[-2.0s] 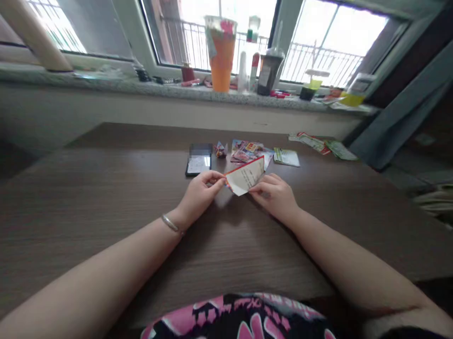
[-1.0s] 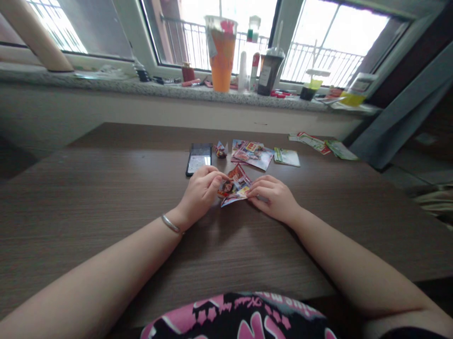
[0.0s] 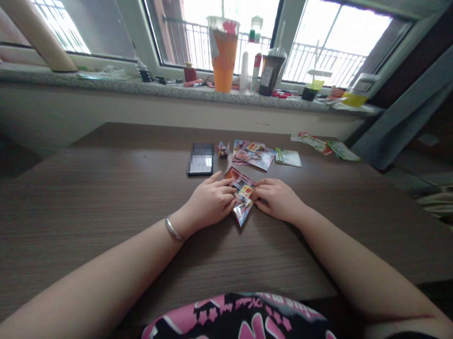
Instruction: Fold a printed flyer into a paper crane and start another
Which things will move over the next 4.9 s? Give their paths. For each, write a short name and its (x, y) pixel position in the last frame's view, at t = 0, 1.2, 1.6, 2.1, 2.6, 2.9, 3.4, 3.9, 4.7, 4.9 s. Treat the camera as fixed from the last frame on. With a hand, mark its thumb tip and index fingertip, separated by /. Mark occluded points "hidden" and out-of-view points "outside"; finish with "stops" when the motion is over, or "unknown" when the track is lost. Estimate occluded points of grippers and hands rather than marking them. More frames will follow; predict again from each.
left hand: (237, 201)/(239, 200) (239, 216)/(253, 210) (237, 219)/(253, 213) (239, 217)/(252, 211) (240, 209)/(246, 198) (240, 207)/(241, 190) (238, 208)/(240, 189) (237, 209)/(242, 175) (239, 210)/(246, 176) (236, 207)/(247, 178)
right hand: (254, 200)/(252, 201) (256, 190)/(254, 185) (257, 186)/(255, 182) (256, 186)/(258, 187) (256, 187)/(258, 189) (257, 186)/(258, 188) (255, 189)/(254, 181) (253, 188)/(257, 176) (252, 199)/(245, 192) (252, 198)/(246, 189)

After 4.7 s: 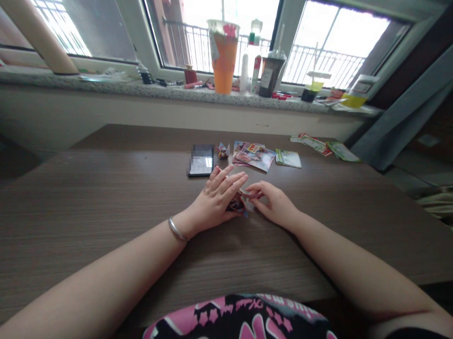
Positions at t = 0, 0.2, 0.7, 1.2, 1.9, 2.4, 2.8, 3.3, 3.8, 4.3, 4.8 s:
partly folded printed flyer sheet: (241, 198) (241, 198) (242, 198) (242, 192) (243, 194) (243, 188) (244, 185) (246, 184) (247, 187) (246, 190) (244, 190)
left hand: (240, 211)/(247, 177) (238, 209)/(249, 180) (236, 206)/(249, 182) (238, 198)/(243, 177) (241, 199)/(243, 195) (244, 201)/(245, 197) (242, 194)/(240, 193) (238, 193)/(239, 192) (238, 195)/(239, 194) (240, 197)/(240, 199) (242, 201)/(242, 203)
right hand: (253, 201)/(246, 194) (253, 199)/(248, 191) (254, 193)/(257, 195) (254, 199)/(251, 191) (251, 199)/(248, 196) (253, 195)/(252, 197) (255, 194)/(253, 194) (255, 193)/(254, 191) (256, 194)/(254, 194) (254, 197)/(252, 195) (249, 201)/(247, 203)

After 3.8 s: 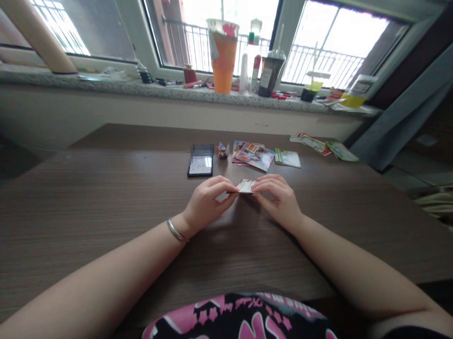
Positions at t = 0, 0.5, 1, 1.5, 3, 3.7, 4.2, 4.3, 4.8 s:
left hand: (237, 194)/(238, 193) (239, 196)/(239, 198) (241, 200)/(241, 202) (241, 201)/(241, 202) (237, 199)/(235, 198) (235, 186)/(233, 178) (236, 187)/(231, 183) (234, 188)/(231, 183) (234, 196)/(235, 191)
right hand: (255, 194)/(253, 194) (253, 196)/(251, 194) (249, 200)/(246, 202) (247, 200)/(247, 202) (253, 194)/(253, 198) (255, 194)/(255, 198) (249, 198)/(251, 201) (249, 198)/(248, 198) (254, 192)/(249, 192)

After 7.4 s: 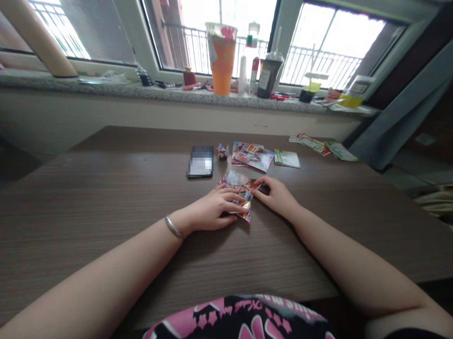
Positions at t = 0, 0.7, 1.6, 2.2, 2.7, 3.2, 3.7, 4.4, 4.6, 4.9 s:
left hand: (238, 217)/(252, 214) (238, 218)/(252, 209) (242, 214)/(246, 198) (241, 216)/(240, 186) (239, 215)/(240, 176) (240, 215)/(248, 181) (238, 200)/(243, 176) (242, 201)/(242, 193) stops
right hand: (252, 191)/(254, 188) (256, 188)/(257, 190) (257, 188)/(257, 190) (256, 189)/(259, 190) (254, 191)/(254, 190) (251, 194)/(250, 194) (253, 197)/(248, 193) (248, 197)/(243, 194) (249, 198)/(244, 195) (252, 195)/(248, 193)

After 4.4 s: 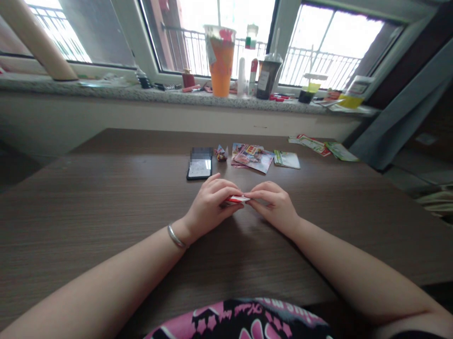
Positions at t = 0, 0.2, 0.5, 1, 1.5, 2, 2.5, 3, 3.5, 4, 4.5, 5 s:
partly folded printed flyer sheet: (239, 200) (239, 200) (242, 194) (242, 190) (243, 190) (244, 192) (245, 197) (246, 197) (243, 199) (244, 195) stops
left hand: (242, 205)/(241, 197) (242, 204)/(242, 197) (241, 202)/(242, 197) (239, 197)/(240, 192) (239, 198)/(240, 196) (240, 203)/(244, 200) (240, 205)/(244, 202) (241, 205)/(244, 201) (240, 204)/(241, 204) stops
right hand: (248, 200)/(243, 198) (249, 201)/(243, 198) (251, 198)/(248, 196) (253, 197)/(250, 197) (253, 198)/(252, 197) (251, 201)/(251, 201) (249, 203)/(252, 204) (250, 201)/(253, 203) (251, 203)/(250, 206) (250, 204)/(248, 206) (250, 205)/(247, 206) (252, 203)/(250, 203)

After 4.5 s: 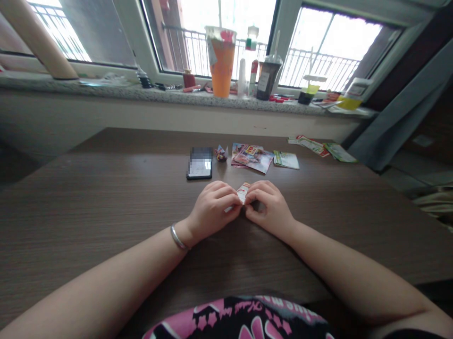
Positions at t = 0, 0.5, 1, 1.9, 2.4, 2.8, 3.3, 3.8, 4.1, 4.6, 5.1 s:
left hand: (240, 203)/(241, 207) (240, 202)/(239, 207) (238, 201)/(237, 206) (231, 193)/(229, 195) (233, 196)/(232, 197) (230, 188)/(227, 180) (231, 187)/(230, 183) (229, 195)/(235, 190) (236, 200)/(241, 194) (234, 197)/(238, 194) (234, 202)/(236, 199)
right hand: (250, 205)/(246, 206) (251, 203)/(249, 203) (254, 198)/(252, 200) (255, 196)/(254, 194) (254, 197)/(253, 199) (255, 195)/(255, 199) (251, 198)/(252, 202) (253, 195)/(250, 184) (253, 195)/(251, 183) (255, 194)/(253, 190) (252, 194)/(258, 183)

